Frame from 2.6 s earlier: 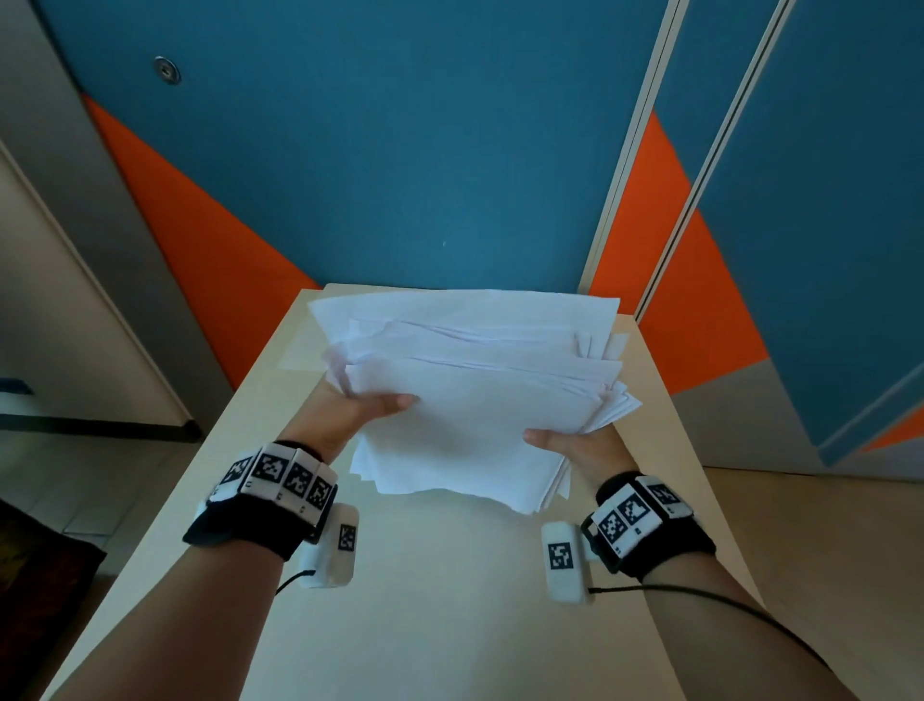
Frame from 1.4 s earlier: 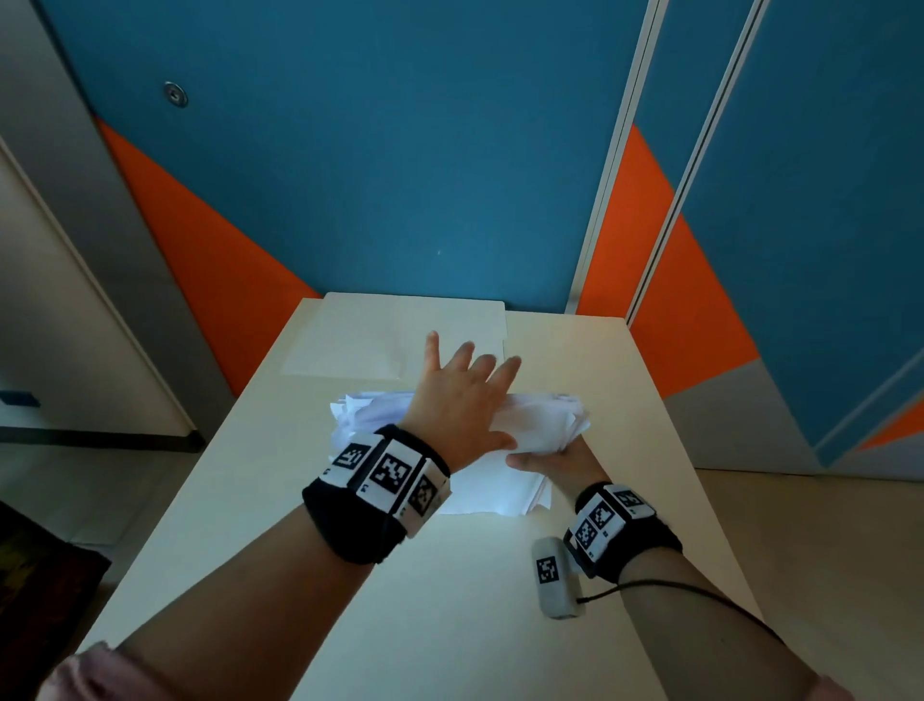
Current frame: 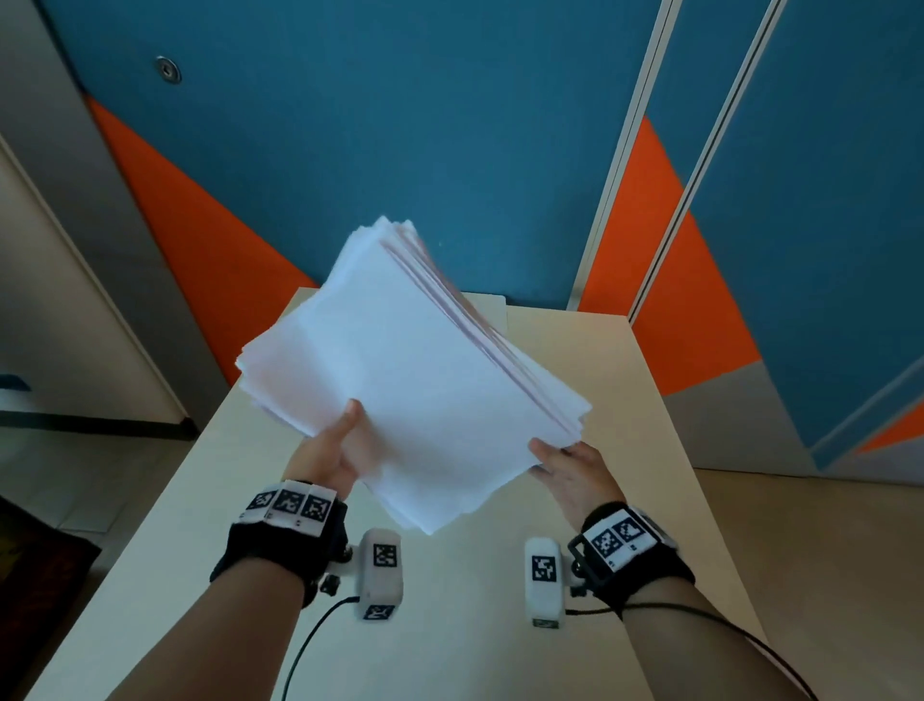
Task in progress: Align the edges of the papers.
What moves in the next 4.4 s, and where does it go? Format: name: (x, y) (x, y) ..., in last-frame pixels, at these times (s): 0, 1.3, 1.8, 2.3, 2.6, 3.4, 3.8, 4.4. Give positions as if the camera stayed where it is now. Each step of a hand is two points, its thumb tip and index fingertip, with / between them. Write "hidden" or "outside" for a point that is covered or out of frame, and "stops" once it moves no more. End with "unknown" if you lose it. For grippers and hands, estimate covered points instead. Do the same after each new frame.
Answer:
stack of white papers: (411, 379) (452, 453) (454, 459) (450, 464) (459, 464) (455, 430) (460, 424) (462, 435)
left hand: (357, 395)/(363, 406) (367, 416)/(353, 402) (336, 388)/(340, 410) (336, 376)/(329, 403) (325, 350)/(319, 412) (317, 389)/(373, 388) (332, 368)/(401, 384) (387, 384)/(372, 397)
right hand: (516, 448)/(530, 454) (555, 400)/(562, 395) (558, 395)/(571, 407) (528, 427)/(549, 386) (527, 456)/(540, 405) (534, 378)/(539, 364) (521, 401)/(529, 391) (532, 402)/(544, 372)

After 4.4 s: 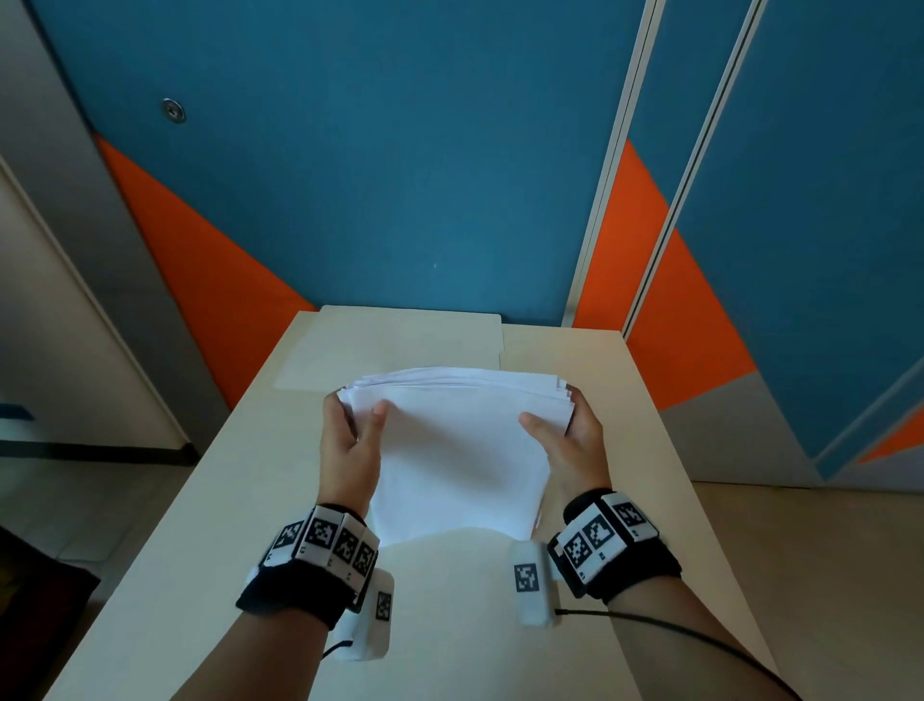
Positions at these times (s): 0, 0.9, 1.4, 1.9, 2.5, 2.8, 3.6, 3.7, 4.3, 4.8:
stack of white papers: (455, 451) (464, 447) (466, 446) (468, 468) (474, 465) (469, 470) (459, 397) (460, 384) (443, 421) (429, 432)
left hand: (381, 403)/(367, 416) (363, 359)/(382, 352) (414, 441)/(413, 425) (415, 468)/(416, 449) (396, 369)/(396, 392) (420, 402)/(394, 403) (427, 410)/(414, 394) (425, 400)/(414, 392) (408, 457)/(408, 451) (389, 448)/(389, 458)
right hand: (522, 417)/(533, 388) (556, 363)/(557, 370) (512, 447)/(528, 425) (515, 466)/(528, 440) (553, 383)/(558, 394) (557, 385)/(569, 420) (507, 418)/(521, 419) (507, 417)/(522, 421) (492, 465)/(495, 465) (482, 466)/(483, 451)

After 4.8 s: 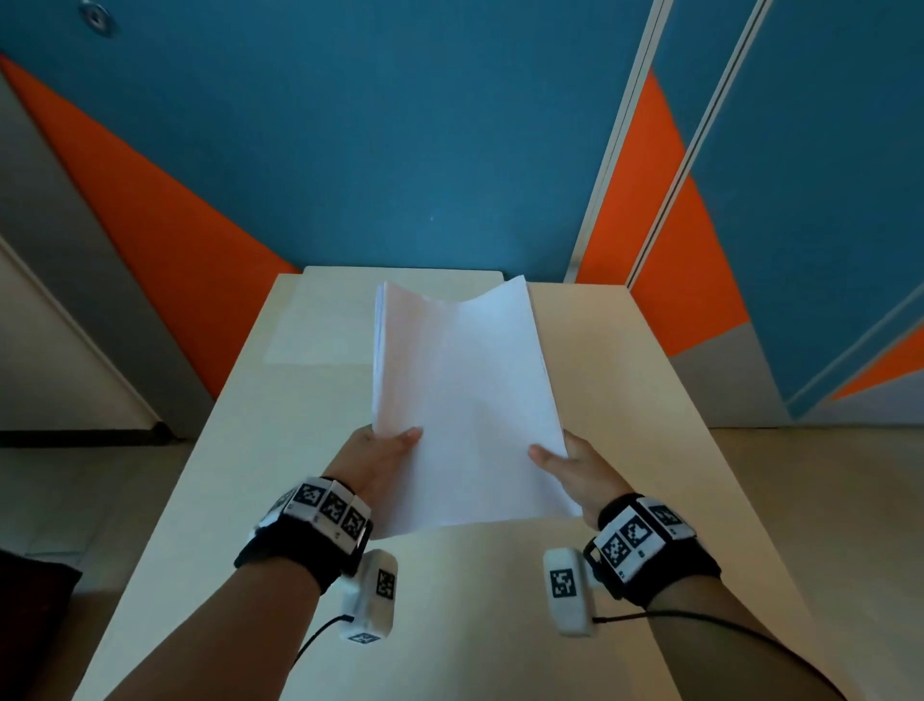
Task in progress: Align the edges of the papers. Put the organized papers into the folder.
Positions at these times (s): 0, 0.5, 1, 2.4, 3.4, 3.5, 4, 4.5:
stack of white papers: (465, 409) (505, 358) (507, 343) (551, 458) (530, 488) (531, 489) (530, 484) (562, 491)
cream file folder: (344, 315) (344, 315) (398, 302) (422, 478) (437, 509) (440, 510) (448, 502) (588, 467)
left hand: (426, 431)/(419, 439) (357, 365)/(352, 378) (317, 355)/(242, 356) (292, 534)/(272, 511) (276, 589)/(257, 566) (277, 587)/(257, 565) (235, 522)/(271, 520) (488, 500)/(491, 483)
right hand: (529, 444)/(523, 426) (557, 387)/(549, 383) (548, 361)/(544, 365) (614, 496)/(604, 486) (592, 519)/(597, 493) (596, 520)/(595, 484) (596, 515)/(593, 476) (593, 517)/(592, 477)

